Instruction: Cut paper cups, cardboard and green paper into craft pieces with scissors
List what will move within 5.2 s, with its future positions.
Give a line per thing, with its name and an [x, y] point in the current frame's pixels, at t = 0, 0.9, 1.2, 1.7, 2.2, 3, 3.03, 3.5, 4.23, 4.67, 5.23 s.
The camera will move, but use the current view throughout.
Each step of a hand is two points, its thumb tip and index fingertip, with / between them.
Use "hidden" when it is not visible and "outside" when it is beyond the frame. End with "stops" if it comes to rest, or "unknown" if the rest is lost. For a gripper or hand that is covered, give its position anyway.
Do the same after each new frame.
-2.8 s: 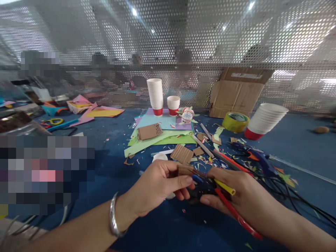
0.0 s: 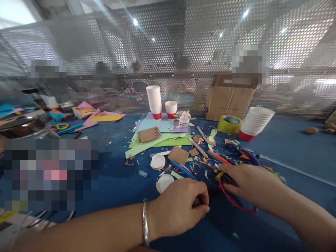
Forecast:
light green paper strip: [146, 146] [153, 141] [153, 137] [174, 141] [177, 153] [179, 222] [179, 224] [177, 221] [181, 214] [180, 212] [183, 217]
left hand: [207, 212]/[206, 210] [148, 146]/[151, 144] [148, 139]/[149, 140] [170, 138]/[169, 139] [174, 149]/[173, 148] [147, 213]/[156, 197] [145, 217]/[157, 204] [143, 226]/[156, 216] [152, 197]/[148, 208] [148, 205]/[167, 201] [157, 215]/[186, 221]

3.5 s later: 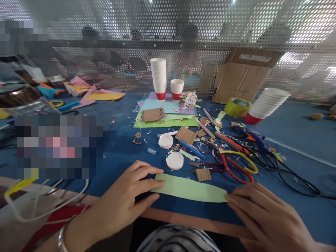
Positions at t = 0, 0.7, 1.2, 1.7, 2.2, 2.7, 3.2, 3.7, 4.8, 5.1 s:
light green paper strip: [190, 189] [192, 183] [191, 182] [195, 186] [192, 185] [194, 186] [191, 185] [193, 186] [183, 188] [182, 206]
small dark red thread snips: [206, 165] [206, 165] [206, 165] [206, 165] [206, 165] [206, 165] [206, 165] [206, 165] [207, 170] [215, 185]
left hand: [156, 193]/[167, 186] [161, 171]/[158, 180] [159, 178]/[177, 174] [167, 186]/[195, 190] [171, 188]/[201, 189] [170, 188]/[195, 191] unknown
right hand: [242, 203]/[227, 205] [226, 195]/[231, 203] [226, 193]/[234, 203] [225, 200]/[216, 187] [207, 205]/[197, 189] [230, 218]/[222, 197] [238, 219]/[230, 198] [236, 215]/[227, 194] [222, 172]/[221, 176] [229, 181]/[223, 180]

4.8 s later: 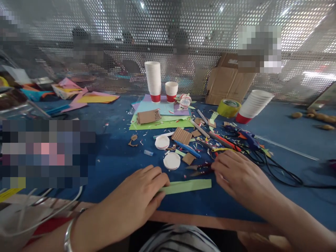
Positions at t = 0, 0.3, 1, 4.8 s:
light green paper strip: [181, 187] [181, 204] [190, 203] [190, 212]
small dark red thread snips: [204, 169] [212, 182] [228, 182] hidden
left hand: [162, 191]/[166, 194] [159, 198]/[159, 204] [184, 205]/[181, 210] [200, 222]/[207, 210]
right hand: [218, 169]/[217, 174] [224, 178]/[219, 177] [230, 188]/[234, 193] unknown

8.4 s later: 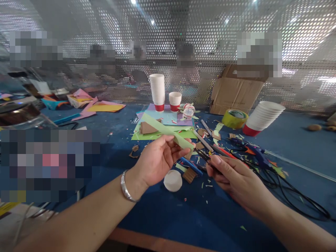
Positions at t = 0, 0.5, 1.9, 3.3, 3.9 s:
left hand: [175, 138]/[185, 134] [175, 138]/[186, 134] [176, 138]/[188, 136] [188, 146]/[191, 142] [197, 152]/[193, 144]

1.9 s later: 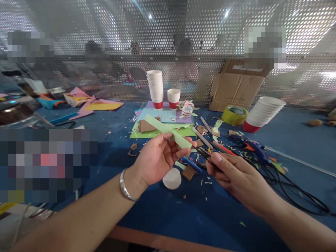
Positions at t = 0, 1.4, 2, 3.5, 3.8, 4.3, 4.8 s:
left hand: [174, 135]/[186, 133] [186, 143]/[189, 140] [196, 149]/[191, 141] [199, 158]/[189, 148] [195, 152]/[194, 150] [196, 153]/[200, 151] [198, 153]/[200, 150]
right hand: [211, 153]/[211, 176] [212, 153]/[212, 175] [210, 154]/[214, 176] [207, 156]/[216, 179] stops

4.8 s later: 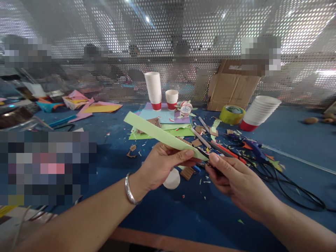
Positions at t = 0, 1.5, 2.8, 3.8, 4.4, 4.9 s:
light green paper strip: [165, 137] [174, 141] [179, 139] [176, 136] [175, 140] [176, 142]
small dark red thread snips: [209, 160] [206, 158] [205, 156] [209, 152] [205, 150] [205, 158]
left hand: [195, 153]/[197, 150] [202, 162]/[202, 160] [203, 159]/[205, 161] [196, 148]/[199, 147] [176, 138]/[183, 133] [172, 135]/[182, 134]
right hand: [209, 153]/[215, 178] [205, 155]/[211, 176] [207, 156]/[211, 177] [198, 168]/[200, 163] [209, 158]/[208, 168] [208, 159]/[207, 177]

